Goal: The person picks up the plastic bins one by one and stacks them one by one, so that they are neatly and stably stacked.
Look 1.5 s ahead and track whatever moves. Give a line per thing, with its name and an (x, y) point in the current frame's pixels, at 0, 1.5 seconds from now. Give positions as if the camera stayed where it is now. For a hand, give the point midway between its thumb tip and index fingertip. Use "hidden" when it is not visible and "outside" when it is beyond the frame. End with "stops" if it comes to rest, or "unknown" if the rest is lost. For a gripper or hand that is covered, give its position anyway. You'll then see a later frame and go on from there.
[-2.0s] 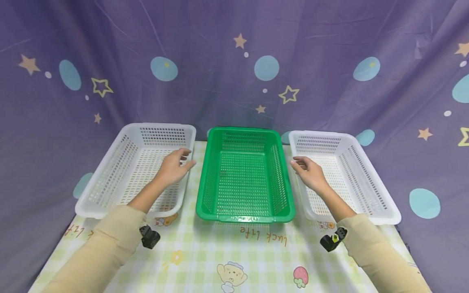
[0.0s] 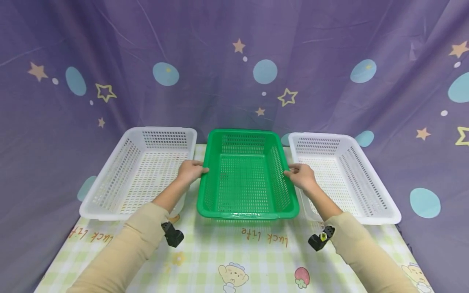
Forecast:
green plastic bin: (246, 177) (259, 173)
left hand: (200, 166) (208, 161)
right hand: (282, 169) (300, 167)

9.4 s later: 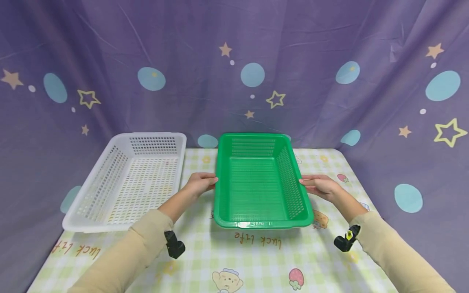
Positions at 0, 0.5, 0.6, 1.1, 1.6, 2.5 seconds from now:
green plastic bin: (259, 181) (247, 181) (246, 181) (243, 181) stops
left hand: (211, 177) (200, 177) (198, 177) (194, 179) (181, 178) (110, 165)
right hand: (295, 180) (283, 178) (281, 178) (280, 177) (280, 162) (221, 157)

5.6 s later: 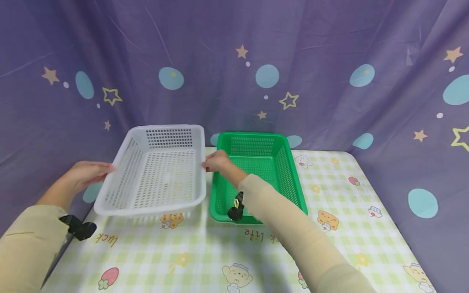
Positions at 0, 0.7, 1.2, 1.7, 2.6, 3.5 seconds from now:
white plastic bin: (158, 172) (167, 156) (190, 152) (193, 153) (226, 153) hidden
right hand: (197, 163) (211, 150) (234, 147) (237, 147) (267, 148) unknown

